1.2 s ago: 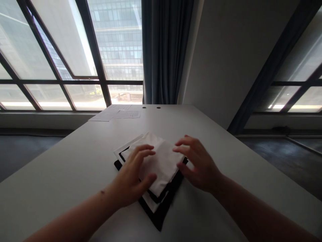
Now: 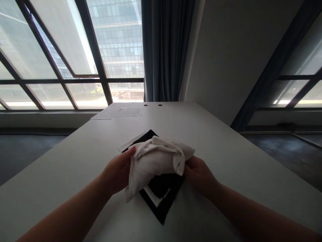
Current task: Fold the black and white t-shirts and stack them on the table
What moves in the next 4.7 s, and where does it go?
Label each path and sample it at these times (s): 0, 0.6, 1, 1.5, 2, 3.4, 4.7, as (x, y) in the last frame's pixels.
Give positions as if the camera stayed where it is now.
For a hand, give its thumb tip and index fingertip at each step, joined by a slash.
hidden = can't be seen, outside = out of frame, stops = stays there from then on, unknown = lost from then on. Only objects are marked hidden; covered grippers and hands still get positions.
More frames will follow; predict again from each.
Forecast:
white t-shirt: (157, 160) (171, 176) (160, 154) (155, 177) (163, 178) (106, 164) (117, 129)
plain black t-shirt: (160, 183) (160, 183) (160, 183) (160, 183) (160, 183) (160, 183) (142, 140)
left hand: (137, 144)/(147, 148) (159, 199)/(151, 191) (136, 150)/(140, 141) (147, 165)/(148, 165) (150, 189)/(158, 182) (107, 153)/(105, 148) (121, 134)/(120, 136)
right hand: (175, 162)/(173, 161) (175, 163)/(179, 153) (186, 159)/(189, 165) (170, 183)/(168, 172) (184, 161)/(190, 166) (183, 169)/(166, 157) (177, 152)/(180, 152)

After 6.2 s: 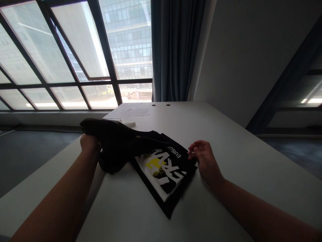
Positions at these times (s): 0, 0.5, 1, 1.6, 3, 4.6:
plain black t-shirt: hidden (122, 163) (114, 151) (102, 131) stops
black t-shirt with white and yellow print: (164, 167) (164, 167) (164, 167) (166, 162) (163, 138) (126, 132)
right hand: (194, 147)/(194, 145) (183, 160)/(180, 158) (182, 162)/(178, 163) (183, 155)/(183, 154) (222, 140)/(221, 139) (195, 146)/(192, 139)

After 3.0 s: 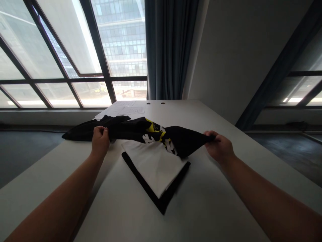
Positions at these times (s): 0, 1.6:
black t-shirt with white and yellow print: (156, 135) (120, 130)
left hand: (107, 129)/(106, 128) (93, 122)/(88, 119)
right hand: (213, 136)/(212, 136) (188, 143)/(185, 136)

